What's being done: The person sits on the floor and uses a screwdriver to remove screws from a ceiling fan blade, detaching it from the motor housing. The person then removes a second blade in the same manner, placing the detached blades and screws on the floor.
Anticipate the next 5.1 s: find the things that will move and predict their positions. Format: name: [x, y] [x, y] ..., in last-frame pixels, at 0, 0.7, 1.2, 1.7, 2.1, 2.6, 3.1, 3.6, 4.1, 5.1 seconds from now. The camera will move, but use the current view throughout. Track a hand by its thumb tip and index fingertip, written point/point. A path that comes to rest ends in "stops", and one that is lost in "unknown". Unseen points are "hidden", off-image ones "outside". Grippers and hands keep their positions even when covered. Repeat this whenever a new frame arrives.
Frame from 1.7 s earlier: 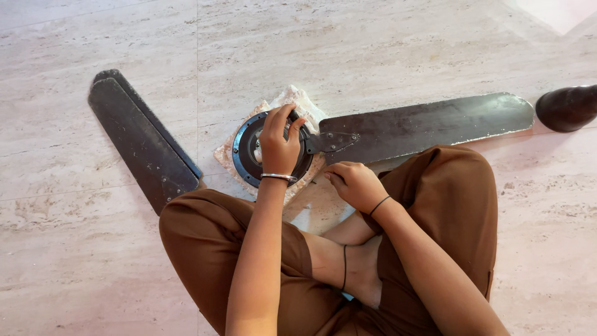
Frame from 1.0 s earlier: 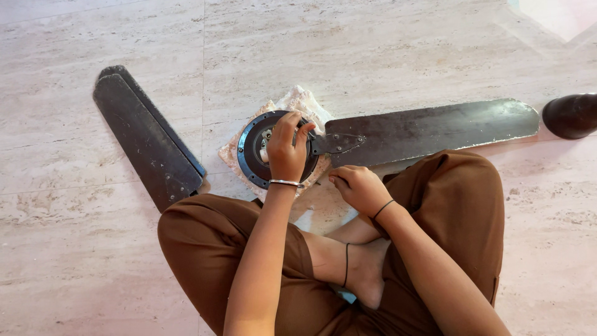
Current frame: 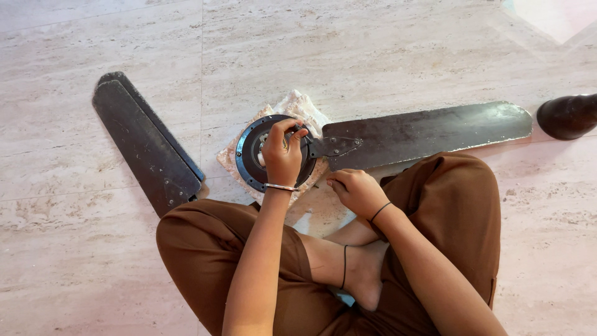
black-handled screwdriver: [299, 130] [295, 136] [278, 137] [270, 149] [267, 150] [277, 139] [278, 135] [288, 136] [296, 139] [300, 137]
dark ceiling fan blade: [424, 133] [424, 133] [426, 134] [427, 135] [437, 133] [434, 115] [440, 106] [441, 108] [442, 107] [448, 102]
left hand: [307, 129]/[296, 123] [289, 126]/[283, 123] [258, 123]/[254, 125] [238, 125]/[243, 127] [233, 125]/[240, 127] [250, 124]/[250, 129] [273, 128]/[262, 126] [288, 130]/[276, 124] [296, 134]/[288, 127] [294, 139]/[295, 122]
right hand: [331, 182]/[330, 181] [332, 182]/[331, 181] [369, 158]/[362, 164] [371, 162]/[368, 161] [373, 161]/[374, 162] [373, 152]/[378, 157] stops

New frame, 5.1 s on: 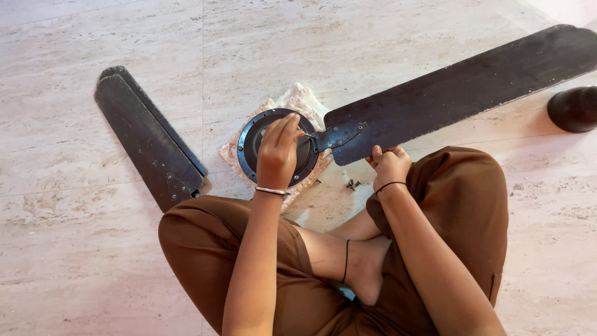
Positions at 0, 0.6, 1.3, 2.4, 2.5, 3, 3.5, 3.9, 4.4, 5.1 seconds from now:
left hand: [296, 134]/[296, 117] [299, 132]/[295, 116] [301, 132]/[296, 116] [301, 128]/[288, 117] [302, 129]/[293, 115] [294, 131]/[292, 120] [303, 131]/[285, 132] [301, 131]/[292, 121] [300, 130]/[292, 119] [298, 127]/[284, 121]

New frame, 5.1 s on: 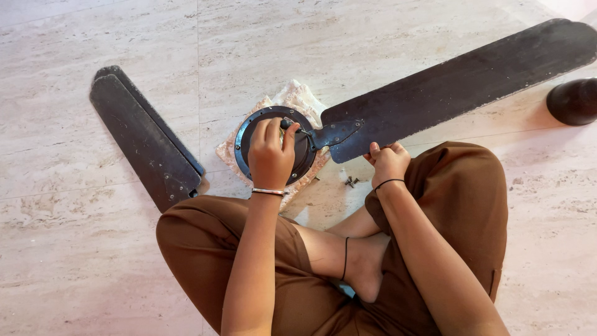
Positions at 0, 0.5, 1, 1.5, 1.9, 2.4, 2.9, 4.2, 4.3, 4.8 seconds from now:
black-handled screwdriver: [291, 126] [296, 128] [293, 126] [299, 134] [297, 131] [296, 129] [290, 136] [292, 141] [287, 139] [286, 134]
left hand: [296, 124]/[281, 119] [292, 129]/[289, 108] [294, 123]/[283, 114] [298, 127]/[294, 117] [302, 129]/[292, 120] [296, 128]/[289, 115] [309, 132]/[283, 140] [296, 127]/[285, 130] [292, 129]/[283, 130] [277, 136]/[274, 128]

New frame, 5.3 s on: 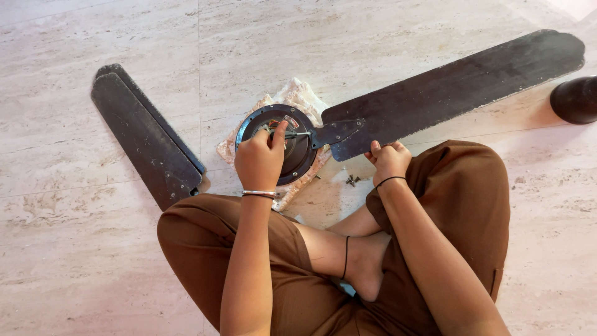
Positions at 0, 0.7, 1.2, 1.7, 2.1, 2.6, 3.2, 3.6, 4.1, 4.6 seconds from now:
black-handled screwdriver: [286, 135] [282, 131] [284, 130] [286, 130] [286, 132] [287, 137] [290, 142] [287, 141] [286, 148] [338, 186]
dark ceiling fan blade: [448, 93] [445, 95] [444, 95] [444, 95] [445, 96] [445, 95] [445, 96] [440, 96] [457, 97] [472, 90]
left hand: [285, 123]/[271, 150] [271, 125]/[270, 129] [273, 129]/[273, 122] [279, 124]/[270, 145] [279, 126]/[270, 149] [281, 127]/[272, 154] [282, 133]/[278, 150] [273, 130]/[272, 150] [276, 133]/[273, 155] [341, 183]/[320, 182]
right hand: [375, 140]/[378, 146] [374, 141]/[378, 146] [374, 141]/[377, 147] [374, 141]/[377, 147] [374, 142]/[377, 147] [374, 141]/[378, 147] [375, 141]/[378, 147] [375, 141]/[381, 146] [389, 136]/[396, 141] [404, 131]/[411, 136]

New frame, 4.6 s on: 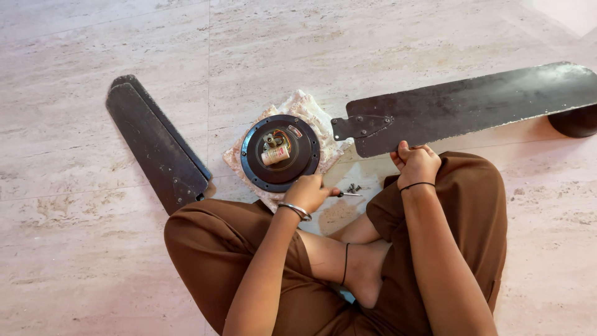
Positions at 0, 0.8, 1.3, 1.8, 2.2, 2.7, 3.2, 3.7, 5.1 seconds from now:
black-handled screwdriver: [339, 193] [330, 221] stops
dark ceiling fan blade: [468, 106] [463, 88] [462, 67] [458, 94] [461, 92] [442, 100] [433, 99] [430, 94] [346, 81]
left hand: [340, 191]/[319, 190] [316, 150]/[322, 145] [318, 152]/[320, 149] [330, 186]/[329, 184] [327, 185]/[324, 187] [322, 185]/[320, 187] [322, 187]/[317, 187] [334, 187]/[334, 181] [310, 186]/[325, 179]
right hand: [403, 143]/[410, 148] [401, 146]/[408, 148] [396, 144]/[399, 145] [407, 145]/[414, 151] [410, 143]/[417, 151] [403, 127]/[407, 135] [396, 130]/[403, 133] [391, 130]/[400, 134] [370, 136]/[364, 121]

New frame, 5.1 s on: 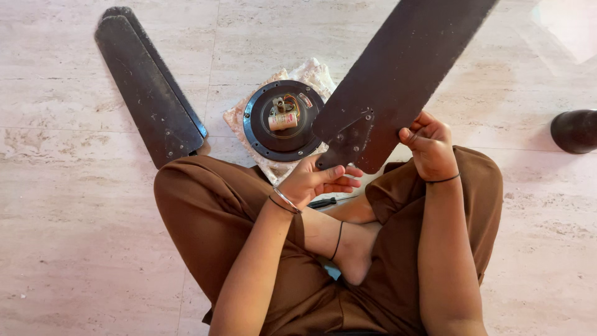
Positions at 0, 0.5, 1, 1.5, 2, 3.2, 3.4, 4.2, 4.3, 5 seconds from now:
dark ceiling fan blade: [403, 61] [292, 46] [125, 81] [133, 84] [139, 85] [140, 97] stops
left hand: [337, 167]/[351, 163] [258, 144]/[272, 141] [166, 121]/[172, 117] [172, 124]/[178, 123] [174, 137]/[179, 141] [293, 179]/[286, 168] [301, 178]/[275, 156] [297, 167]/[274, 151] [301, 168]/[274, 151] [174, 128]/[171, 147]
right hand: [402, 128]/[399, 111] [396, 134]/[390, 119] [388, 139]/[383, 126] [386, 140]/[383, 129] [381, 141]/[377, 131] [352, 154]/[352, 133] [354, 154]/[354, 133] [353, 168]/[352, 157] [346, 174]/[342, 163] [343, 173]/[342, 171]

